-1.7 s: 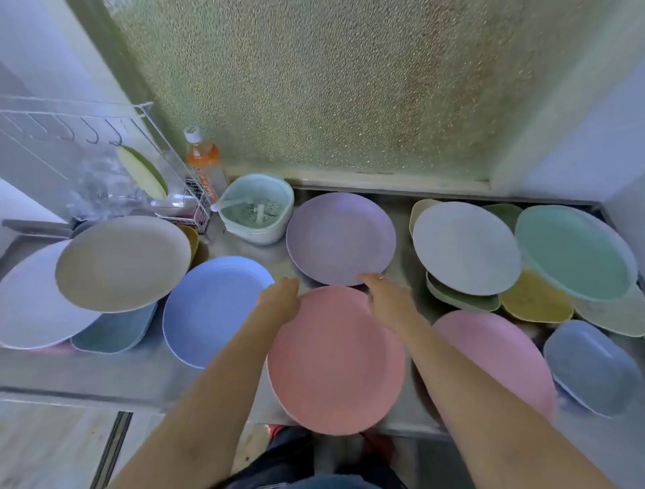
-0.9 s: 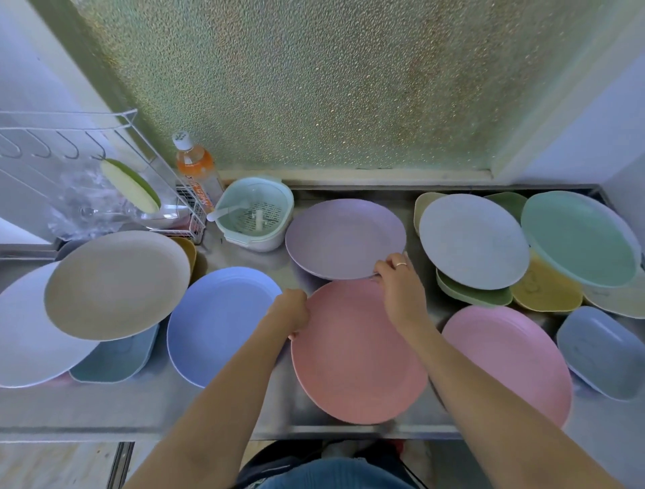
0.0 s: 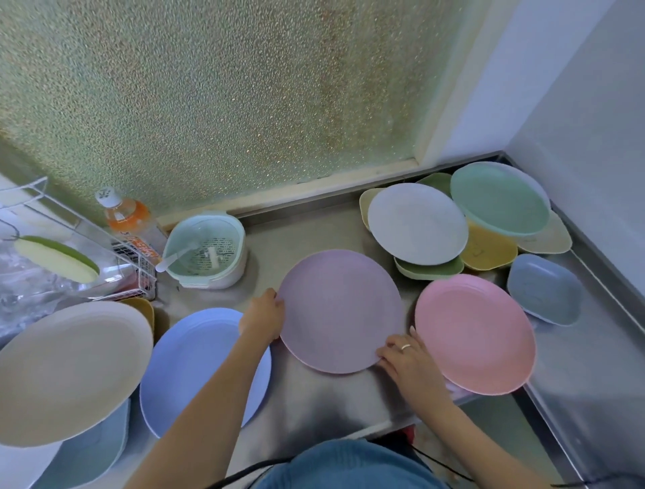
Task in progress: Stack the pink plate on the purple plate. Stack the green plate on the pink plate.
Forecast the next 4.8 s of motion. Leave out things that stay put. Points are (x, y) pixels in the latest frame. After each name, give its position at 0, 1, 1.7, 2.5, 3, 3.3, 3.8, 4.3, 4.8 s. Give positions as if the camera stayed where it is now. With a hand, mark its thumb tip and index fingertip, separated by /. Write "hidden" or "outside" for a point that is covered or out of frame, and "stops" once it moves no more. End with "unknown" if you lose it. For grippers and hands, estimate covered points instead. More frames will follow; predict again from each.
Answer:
purple round plate: (341, 311) (356, 318) (392, 359) (412, 357) (414, 366) (414, 366) (414, 366) (414, 366) (415, 359)
pink round plate: (475, 334) (483, 334) (437, 329) (411, 352) (405, 367) (405, 367) (405, 367) hidden hidden
green round plate: (499, 200) (499, 200) (499, 200) (499, 200) (499, 200) (503, 199) (434, 275) (421, 350) (416, 357)
left hand: (278, 300)/(277, 308) (293, 325)/(295, 323) (349, 319)/(350, 349) (370, 288)/(365, 291) (473, 221)/(482, 208) (472, 219)/(468, 214) (381, 263)/(384, 257) (372, 323)/(360, 319) (362, 327)/(348, 329)
right hand: (383, 370)/(380, 364) (461, 392)/(447, 361) (441, 404)/(427, 381) (456, 363)/(438, 354) (514, 247)/(507, 222) (518, 238)/(511, 234) (475, 308)/(463, 294) (485, 345)/(476, 327) (481, 350)/(480, 346)

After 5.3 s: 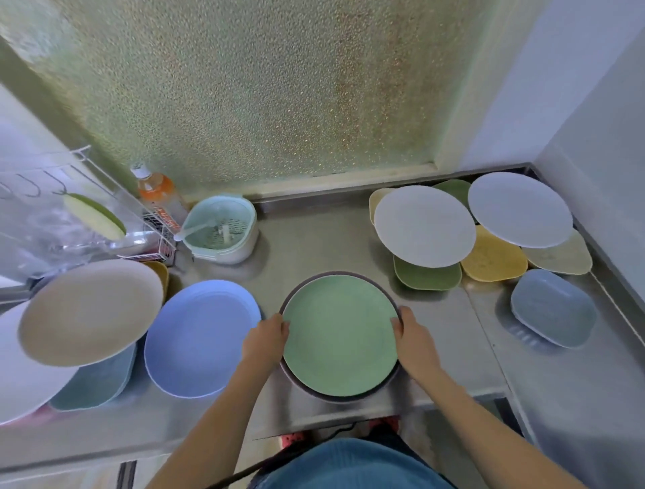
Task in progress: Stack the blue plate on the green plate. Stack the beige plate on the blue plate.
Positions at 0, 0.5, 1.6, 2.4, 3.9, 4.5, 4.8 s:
purple round plate: (341, 338) (322, 325) stops
green round plate: (340, 335) (321, 321) (321, 321) hidden hidden hidden hidden
blue round plate: (203, 338) (203, 338) (214, 332) (323, 322) stops
beige round plate: (91, 313) (91, 313) (91, 313) (91, 313) (99, 314) (122, 314) (188, 313)
left hand: (283, 318)/(275, 328) (215, 347)/(215, 361) (151, 376)/(159, 371) (268, 349)/(255, 325) (49, 353)/(21, 348) (42, 343)/(40, 343) (109, 313)/(114, 335)
right hand: (396, 316)/(394, 312) (300, 338)/(290, 325) (254, 349)/(236, 351) (378, 356)/(364, 359) (141, 316)/(162, 309) (168, 309)/(172, 297) (238, 293)/(238, 278)

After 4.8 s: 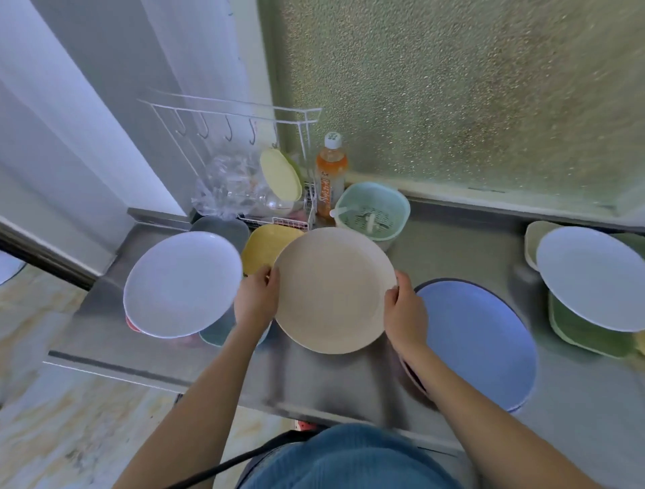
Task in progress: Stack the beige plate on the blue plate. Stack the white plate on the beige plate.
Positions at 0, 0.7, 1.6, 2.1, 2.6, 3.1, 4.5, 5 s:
purple round plate: (466, 346) (466, 346) (429, 351) (359, 336) (364, 335) (364, 335) (364, 335) (409, 330)
beige round plate: (334, 290) (471, 344) (436, 336) (364, 324) (365, 324) (365, 324) hidden hidden
white round plate: (182, 283) (182, 283) (182, 283) (182, 283) (184, 281) (251, 266) (365, 324) (411, 318)
left hand: (274, 267)/(275, 290) (409, 313)/(398, 326) (374, 314)/(368, 325) (281, 303)/(270, 307) (218, 311)/(218, 275) (264, 322)/(273, 288) (311, 306)/(309, 287) (359, 293)/(361, 276)
right hand: (394, 288)/(392, 272) (544, 345)/(538, 321) (499, 328)/(492, 313) (415, 306)/(419, 289) (337, 300)/(337, 285) (295, 252)/(296, 251) (420, 303)/(418, 290) (472, 303)/(465, 293)

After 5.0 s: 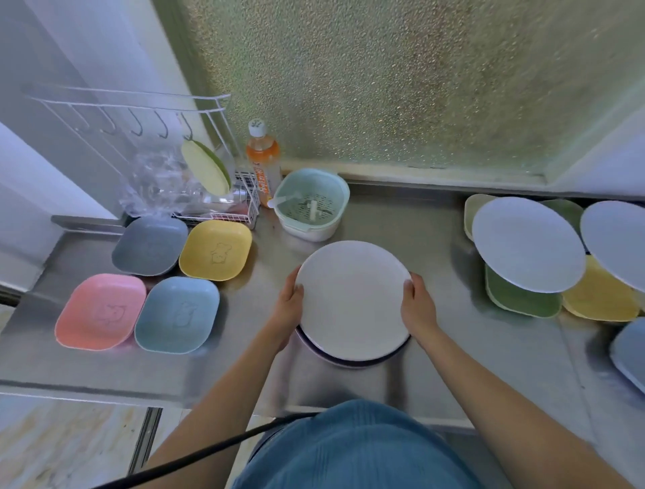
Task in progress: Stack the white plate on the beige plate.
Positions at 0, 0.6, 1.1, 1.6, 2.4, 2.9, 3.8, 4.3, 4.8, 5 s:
purple round plate: (353, 313) (421, 295) (432, 296) stops
white round plate: (354, 300) (421, 285) (427, 287) (427, 287) hidden hidden hidden hidden hidden hidden
white round plate: (528, 244) (528, 244) (514, 243) (507, 230) (421, 281) (430, 285) (435, 294) stops
white round plate: (619, 242) (619, 242) (619, 242) (619, 242) (619, 242) (619, 242) (626, 250) (531, 227) (436, 263) (424, 264)
left hand: (300, 282)/(302, 265) (368, 272)/(370, 253) (377, 289)/(373, 267) (381, 290)/(367, 268) (381, 286)/(378, 273) (390, 289)/(377, 255) (503, 282)/(513, 271) (520, 217)/(510, 223) (422, 269)/(411, 257) (397, 272)/(384, 261)
right hand: (410, 280)/(406, 271) (492, 274)/(481, 258) (519, 278)/(508, 268) (547, 268)/(532, 245) (473, 337)/(447, 328) (483, 331)/(458, 314) (631, 278)/(619, 263) (566, 277)/(560, 255) (503, 277)/(513, 263) (491, 286)/(493, 258)

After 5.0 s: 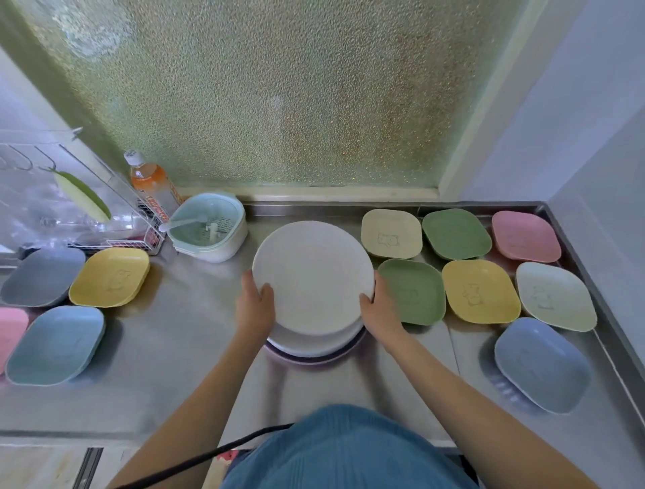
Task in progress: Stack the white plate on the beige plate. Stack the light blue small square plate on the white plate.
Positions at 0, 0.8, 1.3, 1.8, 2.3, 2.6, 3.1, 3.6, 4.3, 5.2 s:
purple round plate: (313, 310) (313, 310) (313, 311) (270, 321) (191, 334) (171, 332) stops
white round plate: (313, 277) (310, 295) (310, 295) (265, 306) (184, 318) (164, 318) stops
light blue small square plate: (55, 345) (55, 345) (55, 345) (55, 345) (55, 345) (55, 345) (69, 341) (161, 317) (172, 310) (175, 311)
yellow small square plate: (109, 277) (109, 277) (109, 277) (109, 277) (109, 277) (109, 277) (109, 277) (109, 277) (109, 277) (96, 281)
left hand: (267, 286)/(260, 277) (256, 310)/(246, 285) (259, 302)/(253, 282) (212, 316)/(206, 297) (124, 333)/(118, 317) (64, 340)/(89, 340) (43, 378)/(43, 366) (109, 311)/(116, 302) (121, 300)/(126, 287) (88, 311)/(96, 306)
right hand: (364, 294)/(370, 267) (359, 302)/(367, 273) (355, 301)/(366, 279) (312, 310)/(324, 285) (227, 319)/(245, 292) (220, 312)/(229, 292) (214, 316)/(233, 295) (213, 317)/(233, 295) (222, 316)/(236, 295) (215, 316)/(233, 295)

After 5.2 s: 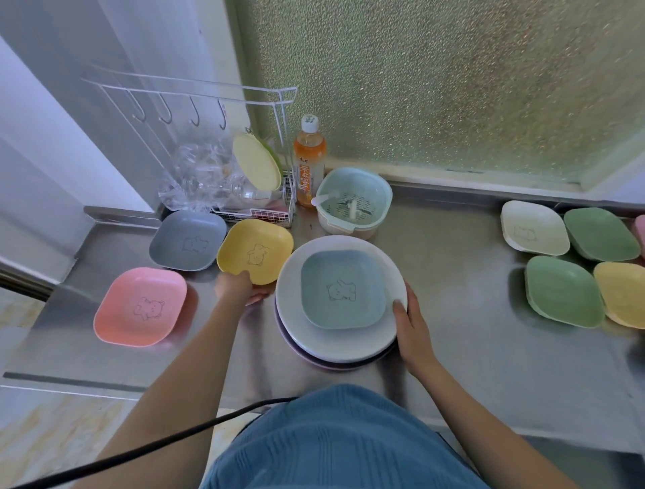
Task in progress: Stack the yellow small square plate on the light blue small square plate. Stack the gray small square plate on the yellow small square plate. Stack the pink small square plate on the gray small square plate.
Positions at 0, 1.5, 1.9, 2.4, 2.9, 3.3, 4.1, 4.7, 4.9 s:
yellow small square plate: (255, 251) (346, 291) (346, 291) (346, 291) (346, 291) hidden hidden hidden hidden
gray small square plate: (187, 240) (187, 240) (194, 242) (250, 247) (339, 260) (348, 283) stops
pink small square plate: (141, 307) (141, 307) (141, 307) (141, 307) (141, 307) (141, 307) (140, 306) (183, 281) (226, 244)
left hand: (242, 280)/(245, 276) (228, 258)/(227, 251) (223, 274)/(226, 274) (237, 281)/(240, 259) (315, 296)/(333, 288) (324, 319)/(350, 306) (188, 315)/(174, 306) (197, 301)/(200, 285) (235, 265)/(242, 251)

